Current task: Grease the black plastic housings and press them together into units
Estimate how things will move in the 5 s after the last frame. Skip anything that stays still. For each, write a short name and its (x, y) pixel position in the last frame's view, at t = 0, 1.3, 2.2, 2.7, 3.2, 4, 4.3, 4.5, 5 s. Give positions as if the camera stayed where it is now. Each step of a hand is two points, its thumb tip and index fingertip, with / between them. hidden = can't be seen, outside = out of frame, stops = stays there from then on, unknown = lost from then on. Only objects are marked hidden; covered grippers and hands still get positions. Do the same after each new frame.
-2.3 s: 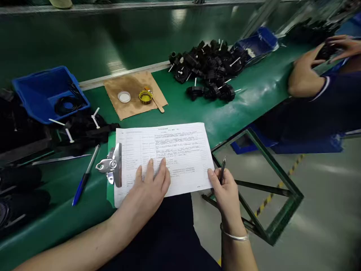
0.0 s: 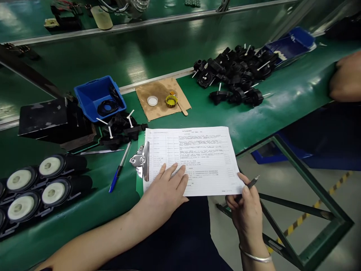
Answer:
clipboard with printed paper sheets: (191, 160) (191, 161) (187, 160) (186, 160) (186, 160) (194, 161) (195, 159) (197, 159) (199, 160)
black pen: (250, 185) (249, 184) (250, 187) (250, 190) (256, 197) (254, 194) (257, 197) (264, 200) (283, 212)
left hand: (188, 197)/(188, 175) (177, 195)/(185, 179) (178, 196)/(185, 179) (182, 194)/(184, 179) (180, 194)/(184, 180) (182, 210)/(189, 205) (189, 228)/(192, 223) (194, 228)/(201, 219) (212, 214)/(220, 197)
right hand: (243, 186)/(237, 174) (245, 185)/(235, 174) (242, 189)/(237, 176) (242, 191)/(238, 178) (246, 196)/(242, 182) (230, 191)/(233, 207) (232, 190)/(238, 205) (235, 190)/(245, 211) (247, 195)/(254, 216)

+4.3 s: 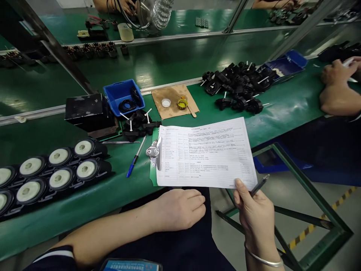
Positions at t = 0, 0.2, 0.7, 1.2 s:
black pen: (258, 187) (263, 188) (279, 194) (276, 196)
left hand: (199, 209)/(201, 207) (203, 208)/(210, 202) (219, 197)/(226, 183) (219, 188)/(219, 188)
right hand: (236, 181)/(241, 195) (239, 180)/(247, 199) (250, 181)/(255, 201) (248, 184)/(252, 203)

